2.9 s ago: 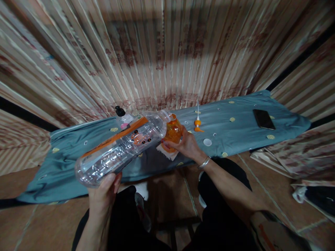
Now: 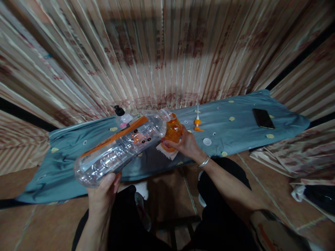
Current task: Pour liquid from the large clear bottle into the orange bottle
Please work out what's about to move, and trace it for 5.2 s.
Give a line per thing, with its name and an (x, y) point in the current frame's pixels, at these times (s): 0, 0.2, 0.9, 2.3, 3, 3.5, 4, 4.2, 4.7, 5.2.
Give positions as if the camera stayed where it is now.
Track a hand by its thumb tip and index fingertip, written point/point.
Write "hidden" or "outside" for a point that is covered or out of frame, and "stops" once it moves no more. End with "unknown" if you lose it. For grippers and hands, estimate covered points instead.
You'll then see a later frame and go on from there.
left hand: (117, 170)/(110, 161) (117, 169)/(110, 159) (117, 169)/(112, 160) (117, 169)/(112, 162) (117, 169)/(111, 166) (117, 169)/(111, 162) (117, 169)/(111, 159) (117, 169)/(110, 155) (117, 169)/(112, 160) (118, 169)/(113, 158)

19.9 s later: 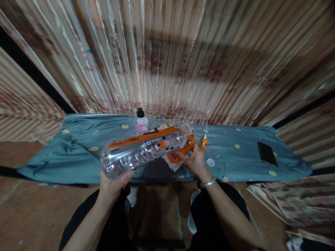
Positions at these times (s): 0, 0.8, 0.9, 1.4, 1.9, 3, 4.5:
left hand: (135, 169)/(119, 144) (132, 168)/(116, 143) (133, 169)/(116, 144) (133, 170)/(117, 145) (134, 169)/(118, 147) (133, 168)/(120, 147) (128, 164)/(121, 162)

